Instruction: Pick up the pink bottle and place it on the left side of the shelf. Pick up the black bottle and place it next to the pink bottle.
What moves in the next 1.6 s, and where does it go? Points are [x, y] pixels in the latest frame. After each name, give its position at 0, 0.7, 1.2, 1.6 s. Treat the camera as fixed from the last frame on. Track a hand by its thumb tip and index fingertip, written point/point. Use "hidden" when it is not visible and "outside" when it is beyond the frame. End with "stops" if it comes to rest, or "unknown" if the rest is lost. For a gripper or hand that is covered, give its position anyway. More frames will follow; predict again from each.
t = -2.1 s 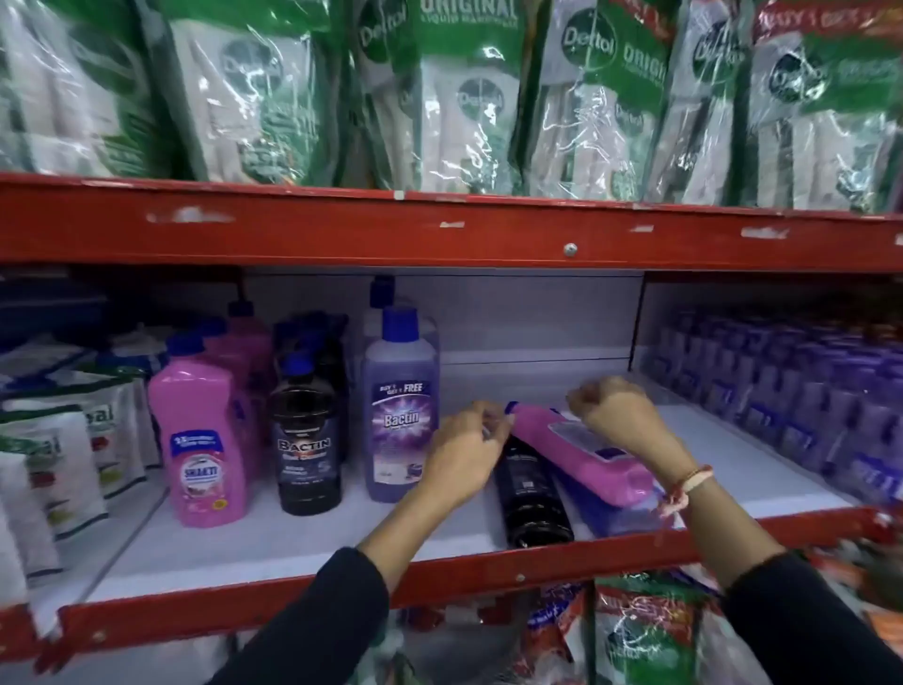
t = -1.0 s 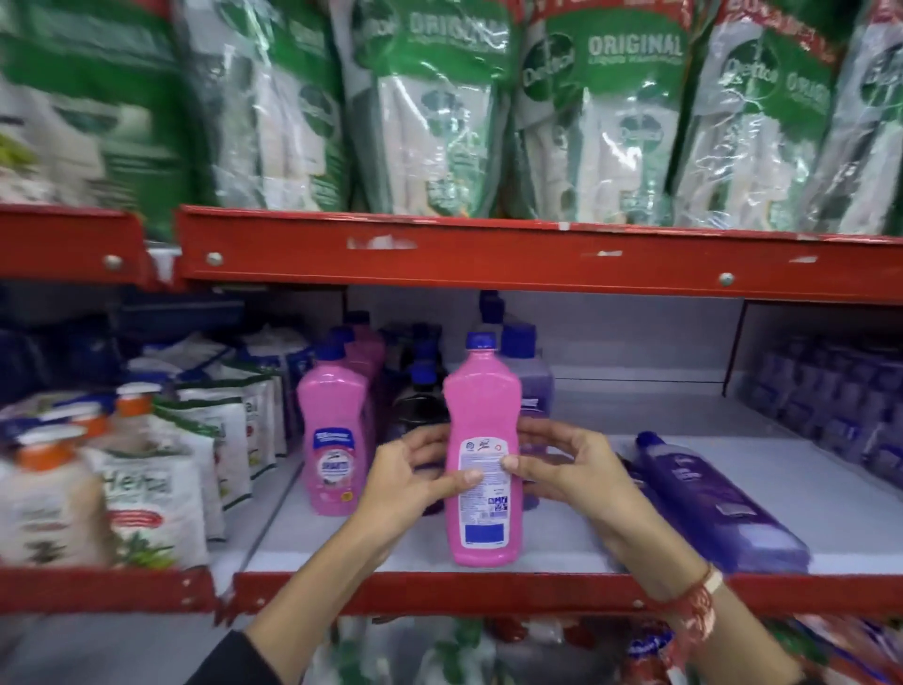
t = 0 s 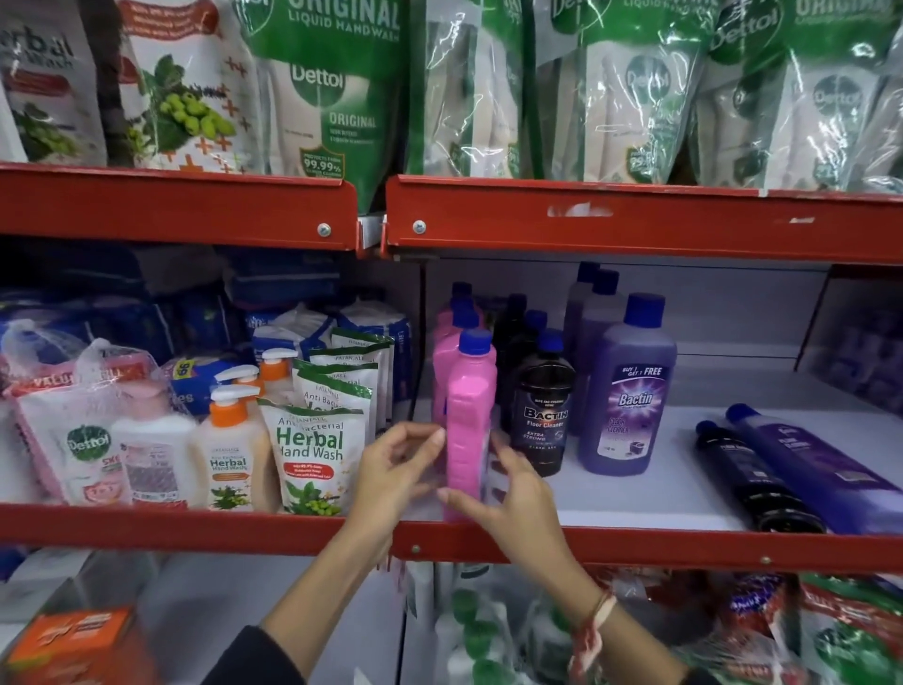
left hand: [443, 436]/[445, 433] [470, 452]/[430, 411] [705, 463]/[685, 468] [772, 474]/[726, 479]
right hand: [439, 494]/[474, 433] [483, 479]/[491, 427] [782, 459]/[775, 457] [775, 471]/[772, 468]

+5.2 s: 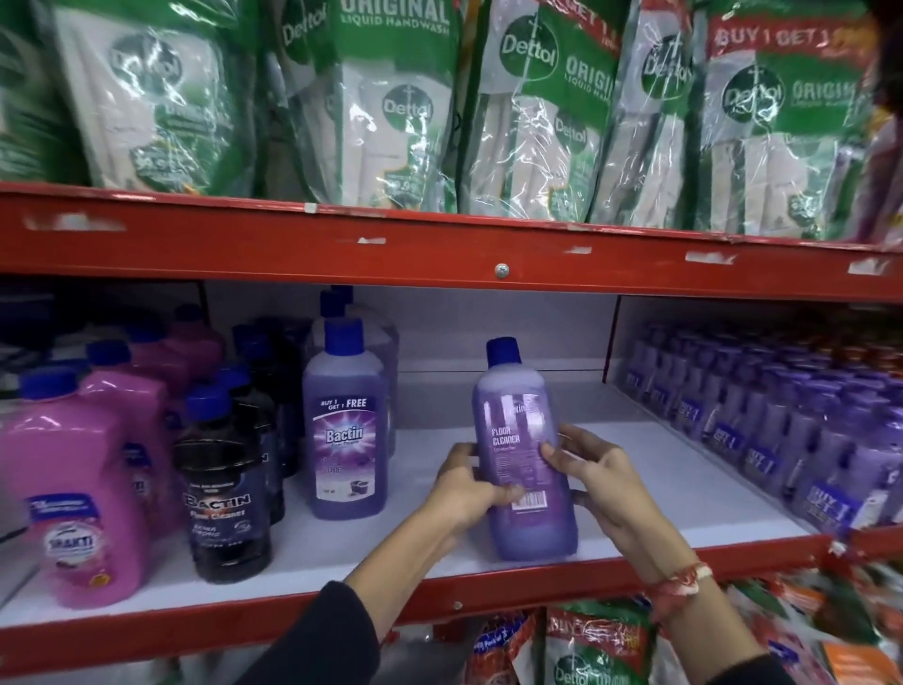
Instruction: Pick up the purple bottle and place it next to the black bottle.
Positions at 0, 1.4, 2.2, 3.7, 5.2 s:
purple Bactin cleaner bottle: [521, 452] [362, 465] [362, 454] stops
left hand: [525, 493]/[493, 453] [330, 527]/[325, 514] [314, 527]/[314, 480] outside/[27, 517] [327, 498]/[303, 459]
right hand: [540, 450]/[544, 430] [318, 556]/[377, 472] [382, 521]/[397, 476] [197, 534]/[214, 498] [367, 485]/[386, 440]

